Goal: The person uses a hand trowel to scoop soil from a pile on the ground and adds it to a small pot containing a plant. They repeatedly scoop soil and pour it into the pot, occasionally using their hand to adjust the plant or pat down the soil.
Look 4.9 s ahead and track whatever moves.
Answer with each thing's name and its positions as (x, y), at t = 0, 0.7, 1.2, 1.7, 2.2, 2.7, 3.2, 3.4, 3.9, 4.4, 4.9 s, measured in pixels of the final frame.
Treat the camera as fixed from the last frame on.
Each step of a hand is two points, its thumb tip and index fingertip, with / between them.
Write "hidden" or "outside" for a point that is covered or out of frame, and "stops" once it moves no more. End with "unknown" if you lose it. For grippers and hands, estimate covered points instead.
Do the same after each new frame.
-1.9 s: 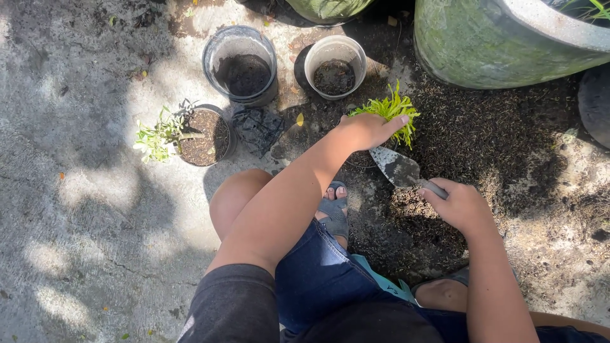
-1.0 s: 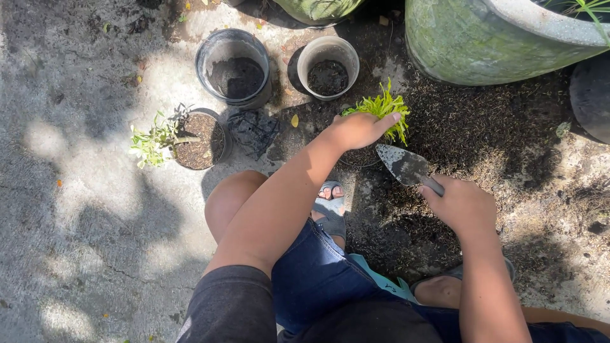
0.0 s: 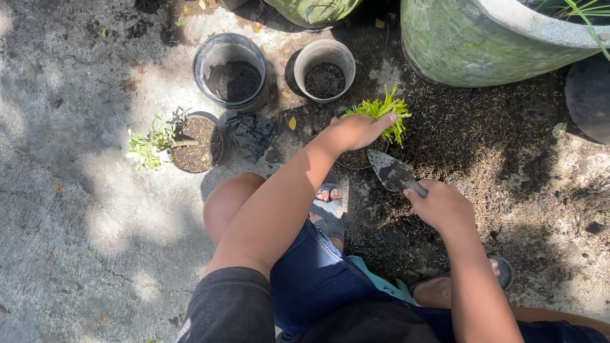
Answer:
metal hand trowel with grey handle: (396, 174) (397, 175) (394, 178) (418, 192) (471, 189) (528, 213) (513, 199) (512, 204) (514, 200) (459, 196) (417, 193)
yellow-green leafy plant in small black pot: (370, 131) (369, 128) (373, 127) (364, 138) (355, 132) (355, 132) (355, 132) (355, 132) (355, 132) (355, 132) (366, 141)
left hand: (392, 110)/(374, 126) (394, 112)/(374, 128) (390, 100)/(373, 115) (378, 116)/(365, 112) (437, 164)/(435, 138) (491, 195)/(496, 172) (497, 198)/(493, 174) (496, 197)/(494, 173) (491, 169)/(483, 141) (328, 106)/(317, 116) (349, 127)/(334, 135)
right hand: (409, 192)/(414, 194) (413, 191)/(419, 193) (408, 192)/(413, 193) (437, 206)/(438, 201) (490, 215)/(487, 206) (531, 230)/(532, 234) (503, 220)/(505, 219) (506, 227)/(508, 222) (514, 219)/(517, 214) (476, 221)/(476, 217) (434, 218)/(431, 209)

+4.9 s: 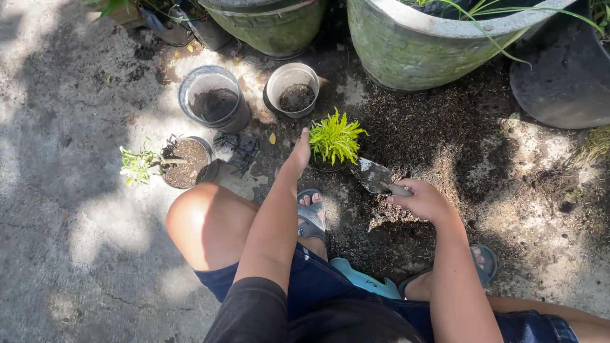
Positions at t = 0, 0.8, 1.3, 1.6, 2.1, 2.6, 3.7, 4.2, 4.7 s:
metal hand trowel with grey handle: (377, 178) (383, 169) (381, 166) (382, 165) (376, 156) (370, 156) (356, 156) (365, 139) (365, 153)
left hand: (309, 124)/(302, 137) (326, 168)/(340, 165) (328, 145)/(335, 145) (329, 146)/(339, 145) (318, 148)/(322, 153) (316, 148)/(322, 152) (318, 153)/(321, 154) stops
right hand: (394, 198)/(393, 191) (398, 188)/(399, 183) (397, 187)/(396, 182) (395, 185)/(396, 180) (387, 183)/(388, 175) (372, 187)/(373, 171) (360, 180)/(367, 175) (369, 172)/(378, 165) (373, 179)/(380, 173)

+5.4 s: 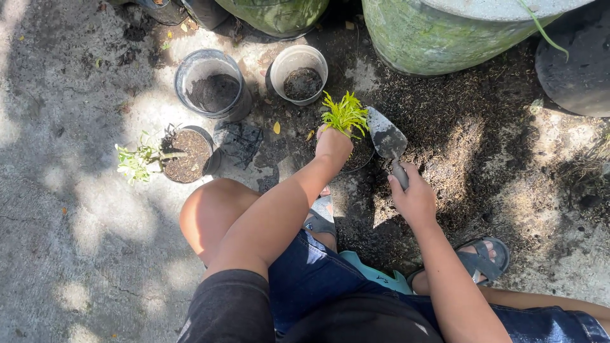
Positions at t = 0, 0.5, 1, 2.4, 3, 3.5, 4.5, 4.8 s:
metal hand trowel with grey handle: (389, 141) (390, 148) (392, 143) (362, 166) (378, 188) (392, 153) (417, 162) (406, 157)
left hand: (329, 149)/(332, 150) (329, 150)/(332, 150) (329, 150)/(333, 147) (318, 156)/(331, 153) (315, 153)/(332, 146) (320, 151)/(330, 148) stops
right hand: (388, 178)/(396, 168) (383, 177)/(390, 167) (382, 179)/(393, 170) (359, 193)/(375, 182) (390, 219)/(393, 209) (390, 189)/(405, 184) (430, 193)/(435, 187) (421, 187)/(425, 175)

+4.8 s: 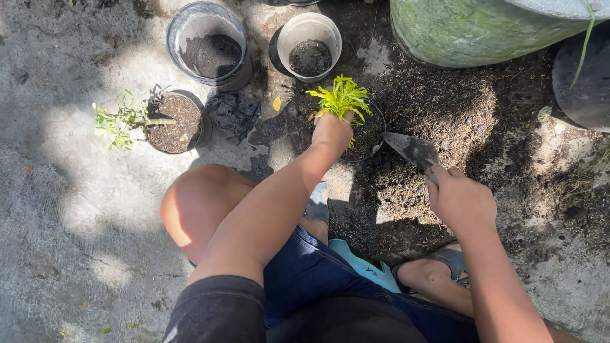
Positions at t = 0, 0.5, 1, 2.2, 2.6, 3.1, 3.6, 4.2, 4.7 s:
metal hand trowel with grey handle: (417, 153) (399, 148) (399, 154) (412, 136) (416, 149) (434, 148) (406, 173) (401, 168) (389, 159)
yellow-green leafy plant in small black pot: (347, 114) (350, 114) (351, 113) (355, 116) (364, 115) (353, 122) (355, 124) (369, 130) (360, 123)
left hand: (324, 138)/(332, 134) (329, 138)/(335, 132) (329, 133)/(356, 112) (339, 132)/(357, 123) (361, 129)/(377, 131) (312, 131)/(300, 134) (324, 143)/(321, 142) (353, 161)/(351, 160) (332, 148)/(323, 150)
right hand: (430, 186)/(434, 174) (425, 174)/(421, 170) (449, 178)/(424, 169) (432, 175)/(428, 164) (431, 190)/(430, 176) (435, 184)/(439, 171) (419, 195)/(413, 183) (420, 188)/(413, 183) (398, 172)/(394, 169)

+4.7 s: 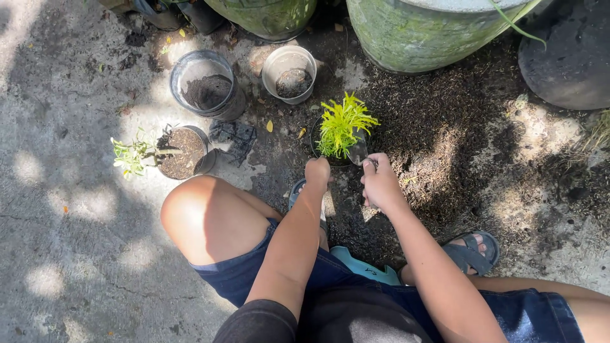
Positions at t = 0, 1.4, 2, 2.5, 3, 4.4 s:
metal hand trowel with grey handle: (359, 152) (360, 154) (362, 153) (384, 151) (459, 154) (465, 158)
yellow-green leafy plant in small black pot: (343, 131) (342, 130) (344, 130) (341, 125) (335, 118) (335, 118)
left hand: (321, 157)/(315, 161) (325, 162)/(317, 159) (324, 160)/(316, 158) (321, 160)/(315, 161) (382, 163)/(385, 147) (367, 156)/(360, 155)
right hand: (368, 163)/(367, 162) (375, 162)/(371, 160) (378, 164)/(375, 163) (404, 168)/(401, 165) (458, 186)/(469, 174) (474, 178)/(476, 194)

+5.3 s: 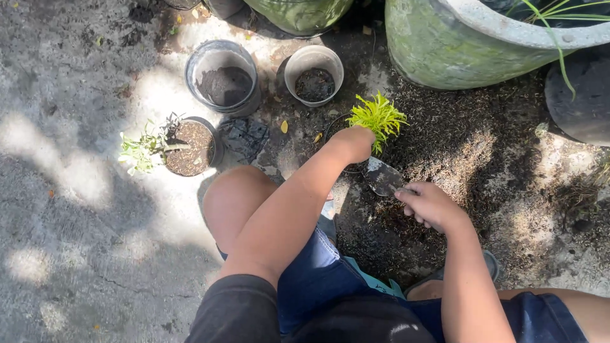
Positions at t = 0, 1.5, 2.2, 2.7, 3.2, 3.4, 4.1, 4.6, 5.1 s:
metal hand trowel with grey handle: (386, 180) (369, 184) (366, 180) (363, 181) (371, 173) (368, 174) (368, 175) (377, 176) (379, 176)
left hand: (363, 146)/(367, 150) (366, 137)/(365, 149) (367, 134)/(366, 146) (367, 135)/(366, 147) stops
right hand: (400, 193)/(401, 197) (387, 179)/(382, 188) (390, 183)/(383, 188) (385, 187)/(379, 195) (390, 183)/(393, 180) (384, 184)/(386, 182) (384, 185)/(385, 184) (395, 183)/(394, 188) (396, 184)/(395, 189)

